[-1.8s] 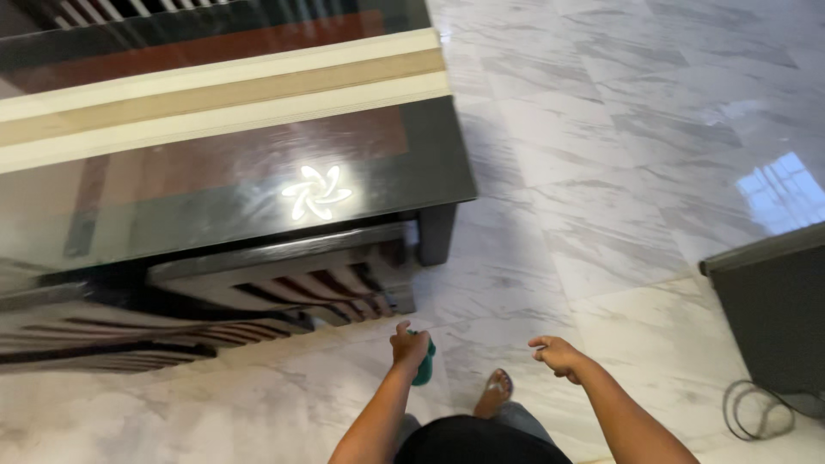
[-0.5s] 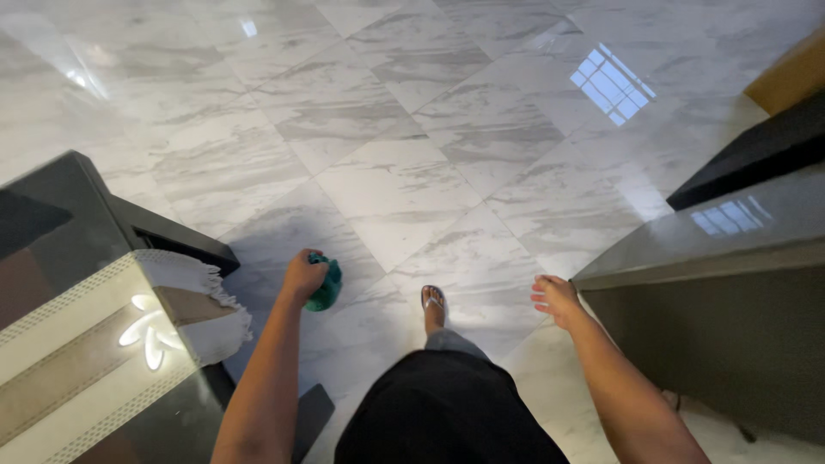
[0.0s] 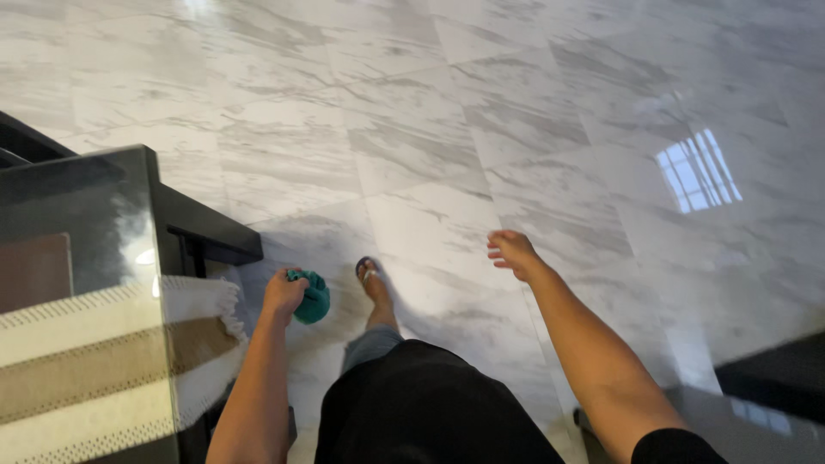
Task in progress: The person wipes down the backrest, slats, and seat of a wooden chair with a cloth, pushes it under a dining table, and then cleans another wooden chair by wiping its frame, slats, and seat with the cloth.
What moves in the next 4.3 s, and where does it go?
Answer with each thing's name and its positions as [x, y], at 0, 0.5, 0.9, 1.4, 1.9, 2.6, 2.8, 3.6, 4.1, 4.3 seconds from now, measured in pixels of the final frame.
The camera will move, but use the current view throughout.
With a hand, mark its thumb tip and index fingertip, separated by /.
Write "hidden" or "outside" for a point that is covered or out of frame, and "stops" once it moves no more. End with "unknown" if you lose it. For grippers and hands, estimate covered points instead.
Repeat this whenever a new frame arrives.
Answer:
green cloth: [312, 298] [274, 155] [227, 69] outside outside outside outside outside outside outside
left hand: [308, 278]/[302, 266] [263, 130]/[258, 127] [209, 43]/[206, 45] outside outside outside outside outside outside outside
right hand: [486, 233]/[484, 235] [431, 137]/[434, 144] [380, 44]/[387, 56] outside outside outside outside outside outside outside

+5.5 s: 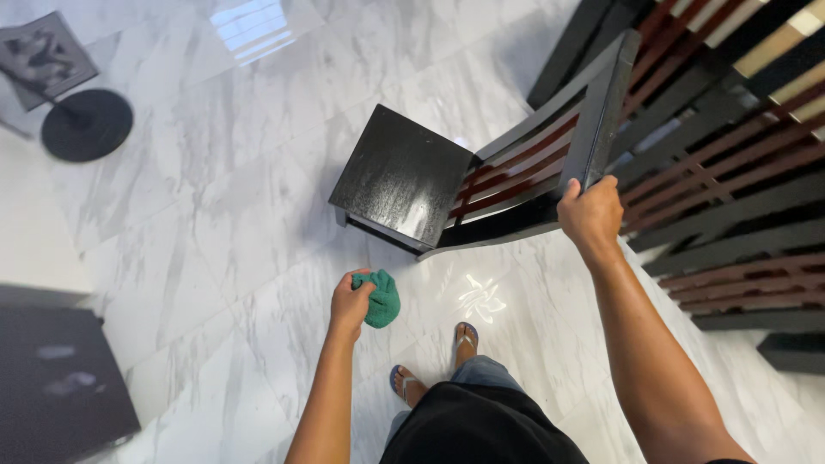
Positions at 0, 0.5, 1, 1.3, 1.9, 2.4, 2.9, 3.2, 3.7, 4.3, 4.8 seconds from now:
green cloth: [380, 299] [443, 244] [594, 229] [639, 217] [690, 195] [699, 192] [708, 207] [661, 221] [563, 330] [661, 355] [658, 334]
black wooden chair with red slats: [474, 197] [521, 194] [531, 178] [528, 181] [567, 192] [559, 186] [552, 178] [551, 192] [566, 256] [582, 287] [610, 290]
left hand: [372, 285]/[370, 272] [438, 228]/[439, 216] [598, 234]/[601, 218] [643, 222]/[648, 207] [692, 204]/[694, 185] [699, 199]/[704, 184] [707, 209]/[704, 197] [668, 226]/[662, 213] [561, 334]/[567, 325] [666, 384]/[667, 354] [673, 345]/[658, 324]
right hand: [573, 182]/[598, 188] [616, 233]/[631, 227] [645, 242]/[647, 229] [643, 247]/[654, 240] [642, 259]/[646, 251] [668, 227]/[665, 237] [650, 248]/[668, 258] [632, 282]/[645, 268] [667, 371]/[681, 343] [734, 392]/[740, 361] [765, 358]/[771, 338]

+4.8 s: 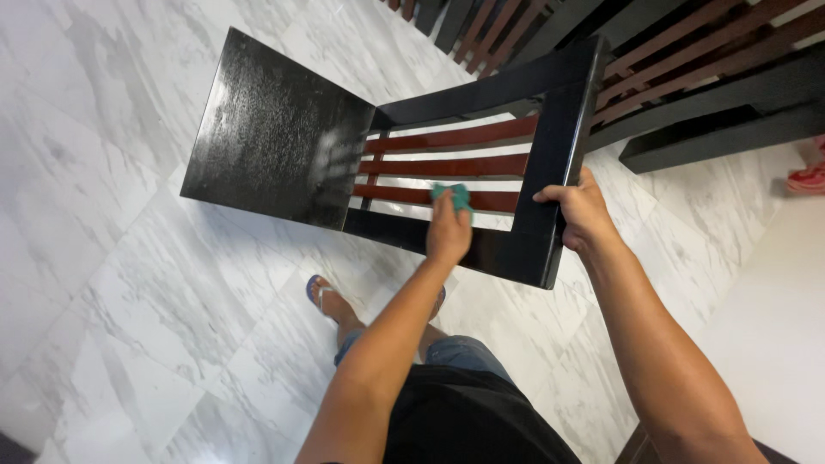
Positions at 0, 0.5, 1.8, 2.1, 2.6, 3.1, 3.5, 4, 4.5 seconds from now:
green cloth: [455, 197] [480, 233] [390, 226] [388, 233] [390, 219] [449, 230] [445, 231] [435, 231] [370, 231]
black wooden chair with red slats: [384, 168] [374, 174] [389, 182] [394, 185] [397, 186] [398, 184] [395, 180] [391, 185] [395, 194]
left hand: [469, 205]/[456, 186] [489, 248]/[486, 227] [410, 240]/[393, 225] [402, 247]/[388, 232] [398, 229]/[391, 215] [444, 243]/[455, 218] [434, 235]/[444, 225] [424, 237]/[437, 222] [385, 241]/[373, 226]
right hand: [539, 196]/[549, 169] [521, 230]/[545, 196] [566, 269]/[585, 262] [571, 274]/[588, 269] [573, 280]/[605, 282] [558, 269]/[604, 264] [513, 246]/[531, 214] [486, 224]/[493, 211] [490, 241]/[499, 229]

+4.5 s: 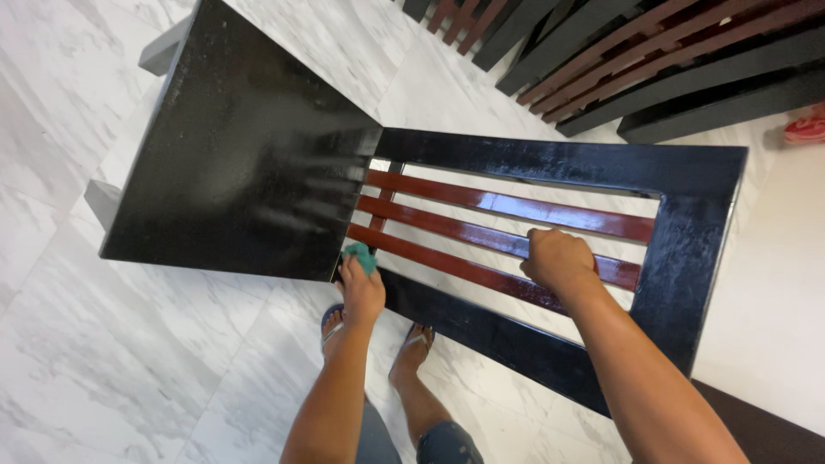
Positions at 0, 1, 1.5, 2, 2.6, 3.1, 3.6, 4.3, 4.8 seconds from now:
green cloth: [361, 258] [467, 258] [610, 318] [371, 217] [368, 184] [406, 196] [466, 182] [411, 123] [467, 132]
black wooden chair with red slats: [392, 211] [383, 204] [386, 207] [393, 209] [396, 208] [380, 202] [395, 198] [416, 202] [391, 190]
left hand: [382, 270]/[363, 251] [455, 271]/[444, 243] [587, 330]/[579, 290] [378, 231]/[364, 213] [385, 202]/[372, 182] [414, 207]/[404, 191] [465, 205]/[465, 187] [427, 141]/[422, 124] [455, 160]/[474, 131]
right hand: [529, 264]/[537, 245] [526, 239]/[540, 243] [536, 239]/[542, 247] [521, 255]/[535, 242] [538, 262]/[531, 238] [539, 259]/[532, 238] [541, 247]/[535, 234] [542, 242]/[532, 226] [538, 237]/[527, 221]

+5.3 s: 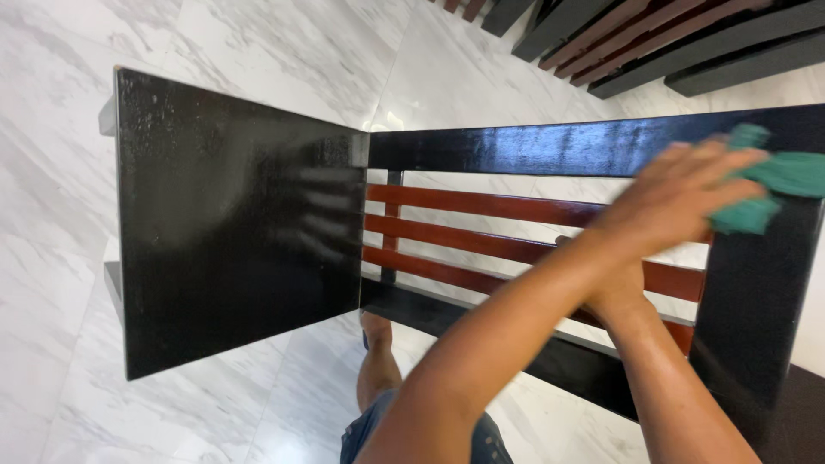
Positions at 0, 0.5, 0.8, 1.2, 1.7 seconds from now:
green cloth: [763, 180] [387, 172] [412, 210] [169, 236] [146, 251]
black wooden chair with red slats: [402, 228] [424, 246] [422, 241] [372, 213] [327, 175]
left hand: [686, 198]/[734, 189] [408, 180]/[393, 182] [404, 201]/[391, 197] [196, 264]/[166, 247] [177, 272]/[142, 265]
right hand: [577, 262]/[566, 246] [575, 295]/[561, 266] [573, 289]/[559, 258] [561, 240]/[542, 210] [496, 135]/[494, 95]

